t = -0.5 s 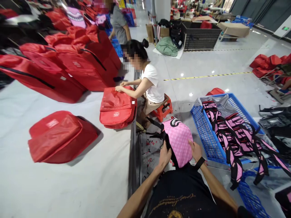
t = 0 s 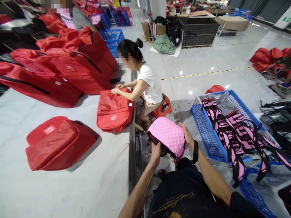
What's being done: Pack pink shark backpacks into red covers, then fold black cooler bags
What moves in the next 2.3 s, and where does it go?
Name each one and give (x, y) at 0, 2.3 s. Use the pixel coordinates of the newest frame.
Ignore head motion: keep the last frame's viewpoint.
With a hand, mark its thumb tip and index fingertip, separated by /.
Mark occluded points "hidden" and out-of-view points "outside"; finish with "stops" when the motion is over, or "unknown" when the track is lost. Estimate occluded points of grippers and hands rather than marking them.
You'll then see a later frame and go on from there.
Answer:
pink shark backpack: (167, 137) (222, 149)
left hand: (160, 140)/(159, 138) (163, 151)/(164, 145)
right hand: (183, 125)/(177, 124) outside/(290, 168)

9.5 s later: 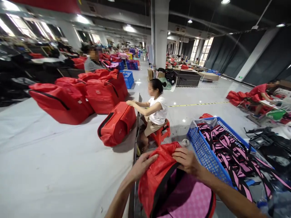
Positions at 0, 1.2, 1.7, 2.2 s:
pink shark backpack with red lining: (175, 185) (184, 139) (185, 144) (187, 148)
left hand: (159, 154)/(162, 156) (178, 129)/(176, 137) (182, 130)/(178, 139) (182, 131)/(177, 137)
right hand: (175, 167)/(171, 158) (179, 128)/(186, 131) (186, 127)/(190, 134) (202, 133)/(199, 138)

